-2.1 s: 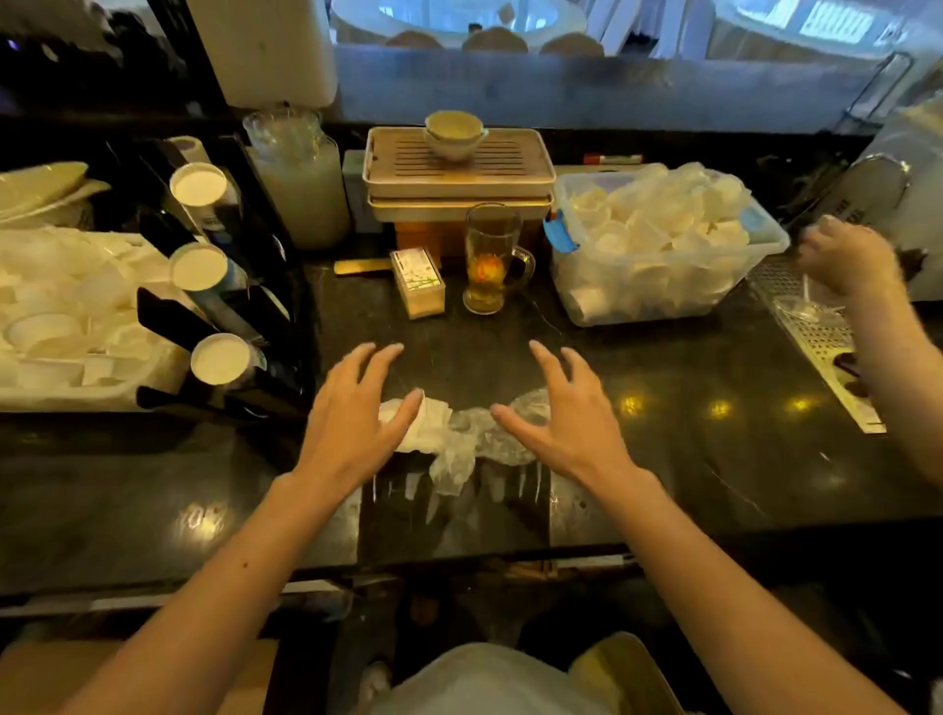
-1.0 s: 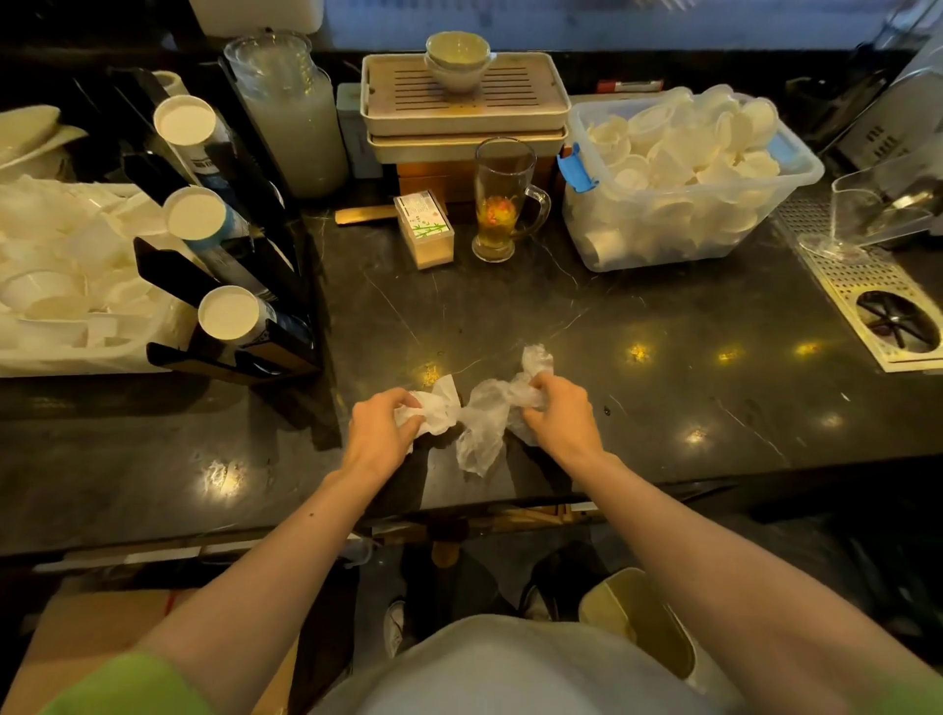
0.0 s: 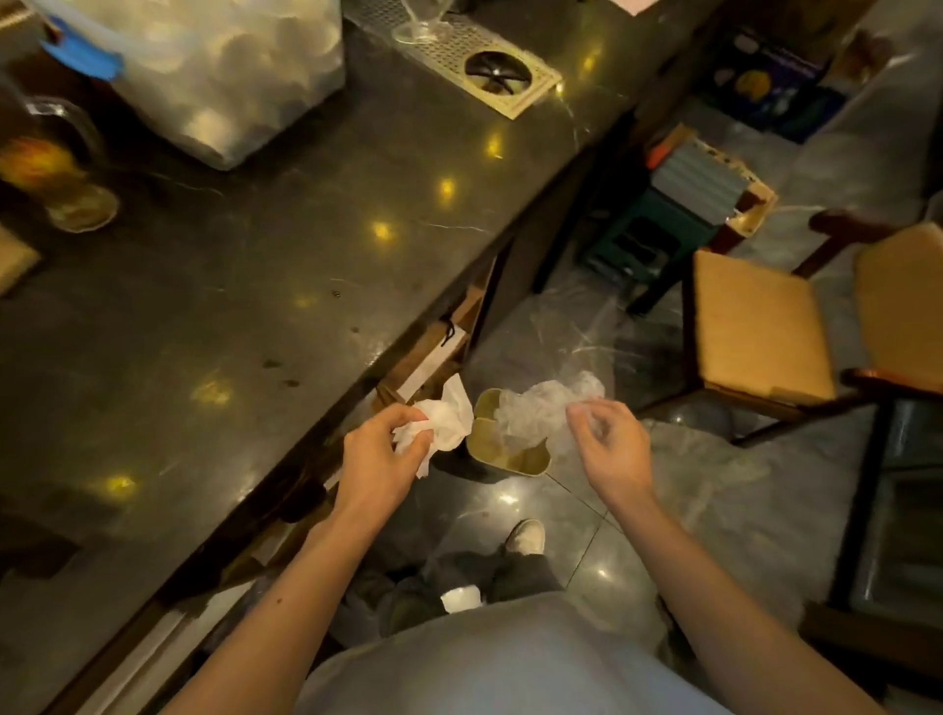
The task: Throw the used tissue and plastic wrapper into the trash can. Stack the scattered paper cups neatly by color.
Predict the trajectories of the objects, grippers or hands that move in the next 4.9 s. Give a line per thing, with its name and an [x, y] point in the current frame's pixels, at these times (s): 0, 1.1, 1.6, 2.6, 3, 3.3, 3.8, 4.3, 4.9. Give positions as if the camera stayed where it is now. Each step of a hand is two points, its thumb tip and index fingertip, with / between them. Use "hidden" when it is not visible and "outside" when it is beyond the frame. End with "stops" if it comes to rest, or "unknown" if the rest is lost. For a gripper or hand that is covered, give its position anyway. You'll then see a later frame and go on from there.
crumpled white tissue: [441, 420] [538, 385] [509, 409] [501, 417] [508, 422] [508, 422] [508, 422] hidden hidden
clear plastic wrapper: [541, 411] [570, 428] [534, 443] [516, 429] [513, 435] [513, 435] [513, 435] hidden hidden
left hand: [438, 426]/[436, 414] [531, 391]/[529, 382] [506, 410]/[501, 405] [504, 418]/[499, 412] [545, 375]/[537, 371] [620, 304]/[615, 295] outside outside outside
right hand: [574, 403]/[569, 405] [597, 407]/[597, 400] [552, 423]/[553, 417] [530, 425]/[535, 414] [571, 387]/[575, 377] [653, 321]/[661, 311] outside outside outside

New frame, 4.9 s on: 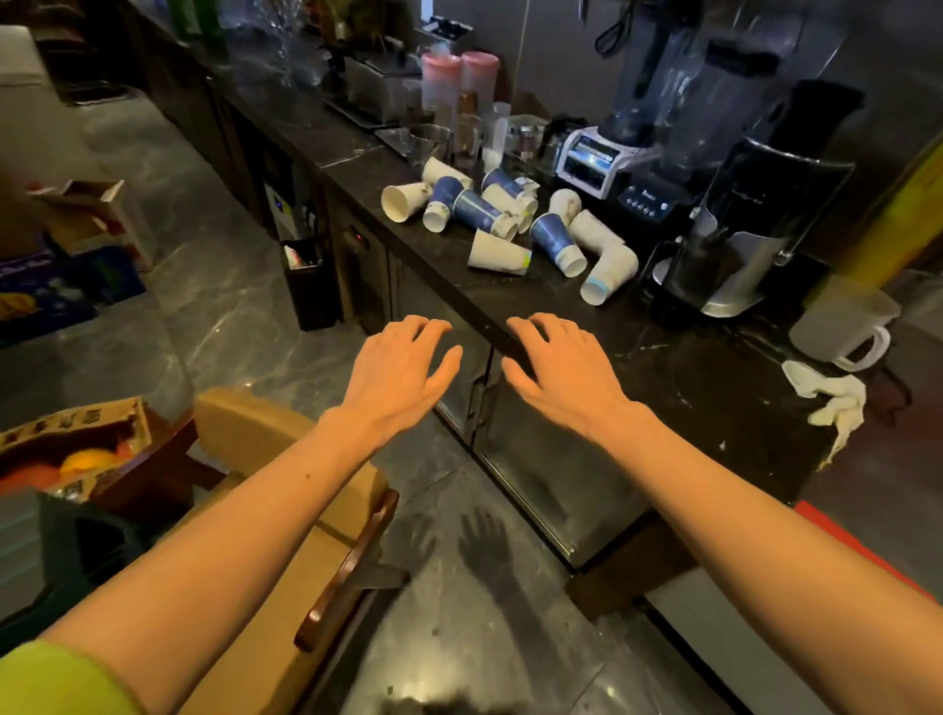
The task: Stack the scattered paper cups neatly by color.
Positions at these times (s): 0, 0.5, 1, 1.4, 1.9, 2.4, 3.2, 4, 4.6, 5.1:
white paper cup: [500, 254] [500, 254] [500, 254] [494, 250] [515, 222] [530, 223] [524, 220] stops
white paper cup: [610, 274] [610, 274] [610, 274] [610, 274] [610, 274] [607, 274] [588, 190] [527, 228] stops
left hand: [456, 350]/[443, 329] [500, 261]/[486, 258] [489, 253]/[478, 269] [488, 239]/[477, 260] [520, 228]/[509, 212] [527, 227]/[524, 212] [516, 227]/[528, 204] [514, 213]/[528, 191] [516, 216]/[529, 197] [519, 217]/[527, 199]
right hand: [507, 357]/[514, 317] [532, 268]/[539, 248] [517, 244]/[522, 232] [502, 242]/[506, 241] [531, 247]/[537, 239] [591, 262]/[624, 259] [555, 184]/[595, 175] [528, 237]/[543, 219] [582, 227]/[607, 208] [583, 213]/[615, 202]

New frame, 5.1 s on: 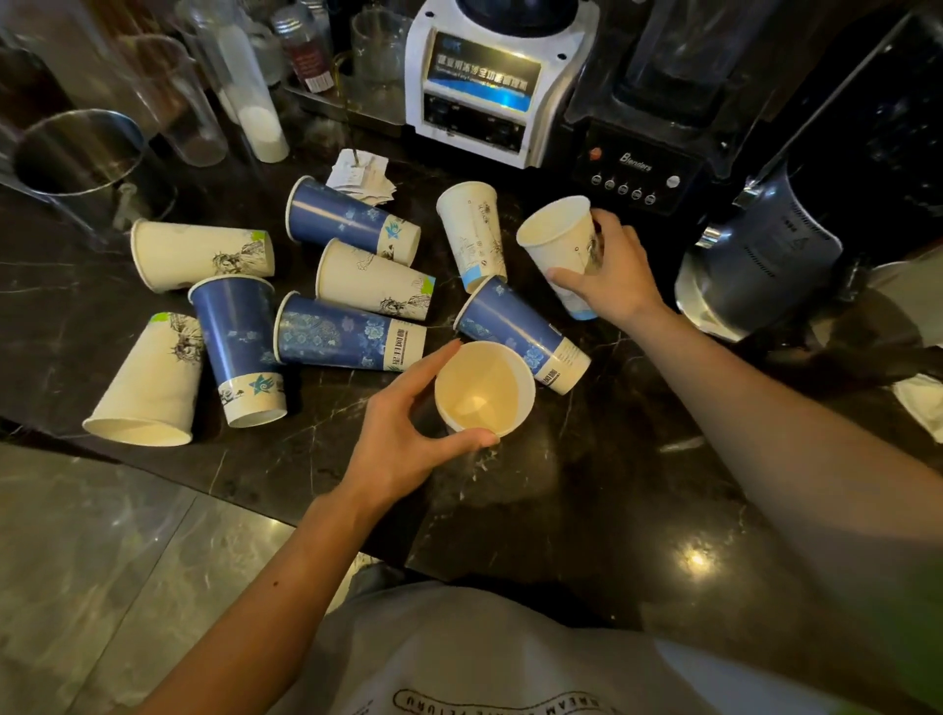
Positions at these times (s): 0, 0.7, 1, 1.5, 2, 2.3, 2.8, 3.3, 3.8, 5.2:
white paper cup: [480, 407] [475, 427] [481, 409] [484, 401] [481, 399] [486, 415] [484, 440] [484, 445] [295, 513] outside
white paper cup: [483, 389] [469, 417] hidden hidden hidden hidden hidden hidden hidden hidden
white paper cup: [566, 254] [501, 357] [487, 386] [490, 391] [485, 386] [486, 393] hidden hidden hidden hidden
white paper cup: [471, 233] [471, 233] [471, 233] [475, 234] [489, 195] [542, 276] [489, 386] [485, 386] [256, 429] outside
white paper cup: [150, 380] [150, 380] [150, 380] [150, 380] [150, 380] [150, 380] [150, 380] [150, 380] [150, 380] [101, 386]
left hand: [492, 438]/[462, 344] [489, 428]/[438, 322] [489, 429]/[452, 340] [488, 427]/[459, 343] [487, 427]/[456, 340] [484, 426]/[454, 340] [488, 433]/[439, 325] [490, 430]/[446, 339] [269, 494]/[153, 388] outside
right hand: [553, 273]/[594, 214] [509, 414]/[508, 321] [540, 382]/[510, 310] [457, 234]/[499, 218] [477, 232]/[516, 170] [527, 353]/[557, 246] [512, 432]/[509, 336] [510, 403]/[504, 342] [273, 440]/[267, 353] [130, 413]/[57, 357]

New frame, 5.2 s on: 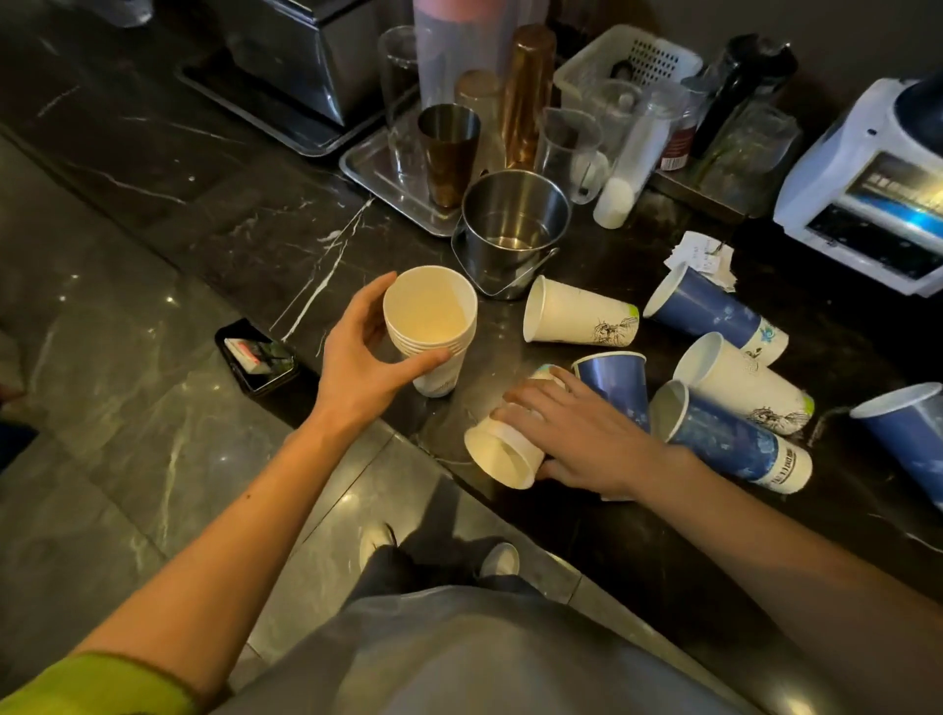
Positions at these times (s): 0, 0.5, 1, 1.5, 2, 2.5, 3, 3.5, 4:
white paper cup: [436, 374] [412, 358] [409, 347] [402, 359] [392, 349] [366, 336] [368, 336] [375, 331] [354, 321]
white paper cup: [430, 310] [420, 319] [424, 317] [425, 309] [425, 323] [402, 310] [400, 301] [403, 292] [382, 280]
white paper cup: [519, 436] [478, 224] [364, 244] [234, 215] [164, 195] [188, 194] [193, 200] [214, 217] [264, 150]
left hand: [444, 352]/[401, 274] [421, 371]/[408, 279] [409, 357]/[404, 291] [390, 329]/[388, 270] [211, 225]/[148, 171] [220, 236]/[177, 167] [222, 243]/[183, 173] [239, 260]/[205, 188] [330, 223]/[280, 133]
right hand: [529, 466]/[492, 401] [483, 269]/[554, 178] [417, 295]/[434, 220] [414, 272]/[431, 245] [427, 270]/[419, 261] [415, 256]/[403, 259] [419, 249]/[409, 246] [414, 236]/[407, 239] [361, 317]/[400, 252]

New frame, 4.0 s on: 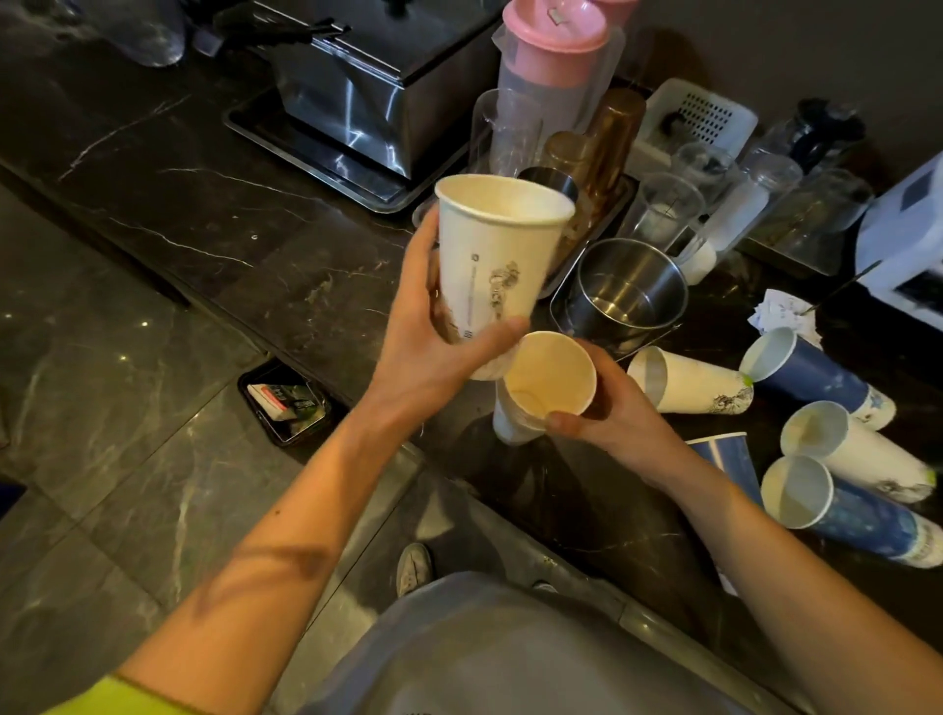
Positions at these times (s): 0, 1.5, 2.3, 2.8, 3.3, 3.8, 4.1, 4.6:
white paper cup: [519, 422] [526, 423] [569, 418] [578, 428] [573, 430] [575, 437] [579, 439] [613, 447]
white paper cup: [494, 271] [566, 384] [609, 388] hidden hidden hidden hidden hidden
white paper cup: [690, 383] [688, 372] [658, 331] [607, 379] [608, 379] [606, 378] [608, 375] [654, 388]
white paper cup: [855, 450] [855, 450] [855, 450] [855, 450] [855, 450] [835, 437] [822, 429] [856, 343]
left hand: [518, 330]/[448, 227] [576, 429]/[529, 334] [613, 432]/[569, 333] [622, 428]/[579, 329] [642, 440]/[571, 321] [656, 432]/[579, 331] [656, 429]/[571, 333] [693, 448]/[636, 345]
right hand: [543, 426]/[553, 341] [669, 417]/[698, 342] [661, 381]/[710, 273] [640, 419]/[646, 326] [783, 451]/[804, 392] [852, 457]/[884, 412] [819, 457]/[845, 403] [916, 373]/outside

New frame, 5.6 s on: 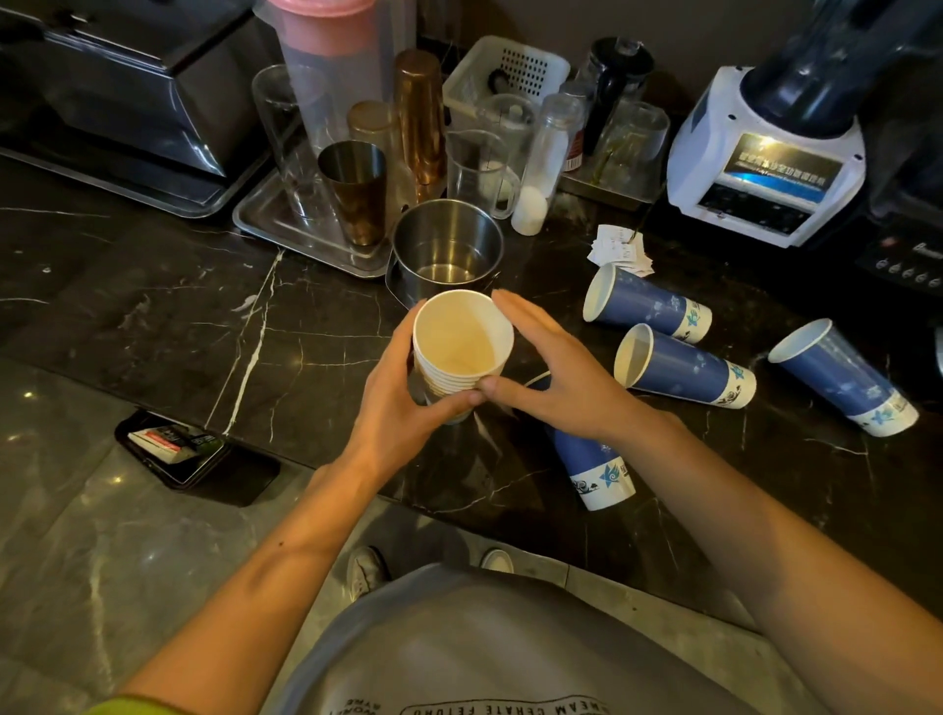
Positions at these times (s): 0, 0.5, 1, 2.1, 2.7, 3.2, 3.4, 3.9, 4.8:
blue paper cup: [591, 458] [591, 458] [587, 434] [587, 402] [597, 404] [627, 406] [629, 402] [652, 408] [698, 418]
blue paper cup: [684, 369] [684, 369] [704, 380] [710, 340] [656, 365] [716, 362] [719, 364] [756, 404] hidden
blue paper cup: [647, 304] [647, 304] [647, 304] hidden [657, 291] [647, 298] [711, 261] [647, 322] [688, 365]
blue paper cup: [843, 377] [843, 377] [843, 377] [843, 377] [843, 377] [843, 377] [843, 377] [843, 377] [826, 368]
left hand: [481, 392]/[428, 306] [513, 429]/[501, 419] [602, 414]/[558, 407] [606, 432]/[572, 350] [620, 426]/[573, 351] [666, 402]/[589, 324] [664, 402]/[593, 325] [673, 416]/[583, 317] [710, 408]/[670, 329]
right hand: [481, 380]/[494, 293] [615, 351]/[639, 294] [647, 405]/[662, 332] [645, 379]/[691, 285] [648, 319]/[669, 258] [650, 314]/[665, 269] [717, 298]/[738, 242] [671, 386]/[670, 302] [805, 392]/[843, 332]

